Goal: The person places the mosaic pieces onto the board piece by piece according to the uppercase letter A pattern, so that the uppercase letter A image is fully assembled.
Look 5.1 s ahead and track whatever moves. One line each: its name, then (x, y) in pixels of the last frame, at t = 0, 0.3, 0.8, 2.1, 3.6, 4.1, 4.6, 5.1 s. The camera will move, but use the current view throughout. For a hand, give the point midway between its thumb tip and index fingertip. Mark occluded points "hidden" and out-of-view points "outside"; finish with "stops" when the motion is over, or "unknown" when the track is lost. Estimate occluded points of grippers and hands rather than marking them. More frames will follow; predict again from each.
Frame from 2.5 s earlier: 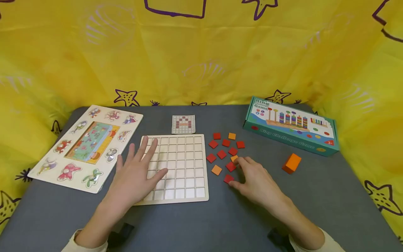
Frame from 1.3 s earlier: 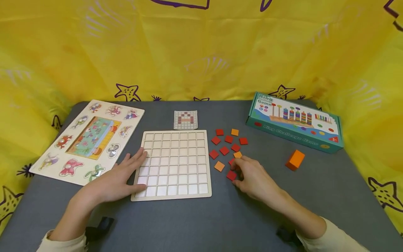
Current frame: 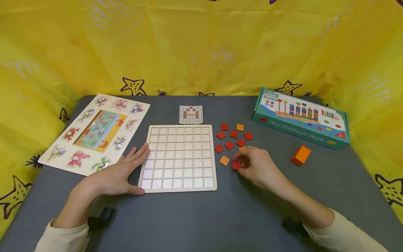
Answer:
red square mosaic tile: (236, 165) (232, 159) (217, 148) (188, 131) stops
wooden grid mosaic board: (179, 157) (179, 157) (179, 157) hidden hidden (189, 158) stops
right hand: (236, 168) (230, 161) (216, 151) (186, 132) stops

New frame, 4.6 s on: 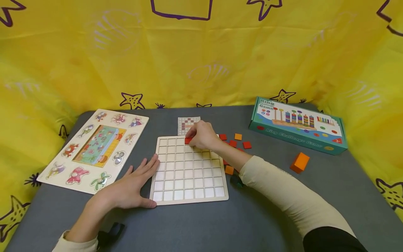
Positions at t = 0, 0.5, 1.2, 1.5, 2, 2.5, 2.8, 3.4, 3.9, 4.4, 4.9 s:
red square mosaic tile: (247, 145) (247, 145) (247, 145) (247, 145) (247, 145) (247, 145) (247, 145) (247, 144) (247, 144) (243, 142) (229, 141)
right hand: (185, 142) (184, 142) (186, 141) (193, 138) (219, 138) (237, 148) (244, 148) (245, 145) (245, 144) (241, 142) (226, 142)

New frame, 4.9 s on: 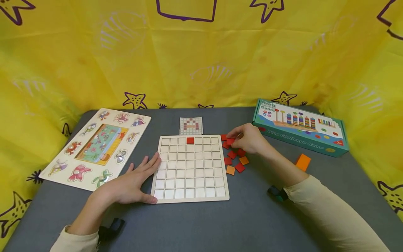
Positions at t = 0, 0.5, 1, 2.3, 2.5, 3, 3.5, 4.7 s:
red square mosaic tile: (230, 141) (214, 144) (206, 146) (199, 148) stops
right hand: (228, 142) (211, 146) (204, 148) (196, 150) (198, 150) (210, 139) (224, 137) (224, 138)

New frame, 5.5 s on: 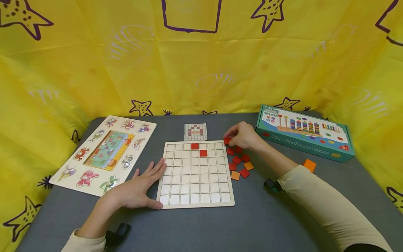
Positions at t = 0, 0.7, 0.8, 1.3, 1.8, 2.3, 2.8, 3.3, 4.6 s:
red square mosaic tile: (227, 141) (216, 144) (215, 145) (205, 148) (196, 150) (190, 152) (188, 152) stops
right hand: (226, 142) (214, 146) (213, 147) (203, 150) (194, 153) (187, 154) (185, 154) (184, 156) (198, 149)

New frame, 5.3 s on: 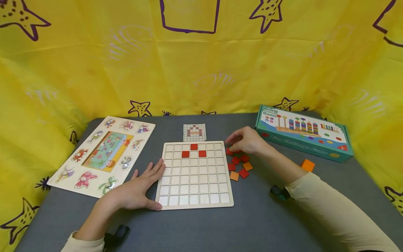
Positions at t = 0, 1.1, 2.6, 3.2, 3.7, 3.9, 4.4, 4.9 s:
red square mosaic tile: hidden (237, 150) (234, 148) (224, 153) (216, 157) (213, 158) stops
right hand: (226, 147) (236, 151) (232, 150) (222, 155) (214, 159) (211, 161) (210, 162) (209, 164)

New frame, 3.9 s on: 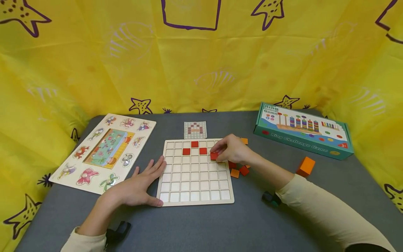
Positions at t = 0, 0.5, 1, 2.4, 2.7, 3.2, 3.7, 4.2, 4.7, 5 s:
right hand: (212, 158) (211, 160) (210, 161) (219, 152) (225, 150) (228, 150) (229, 150) (230, 151) (230, 150) (228, 148)

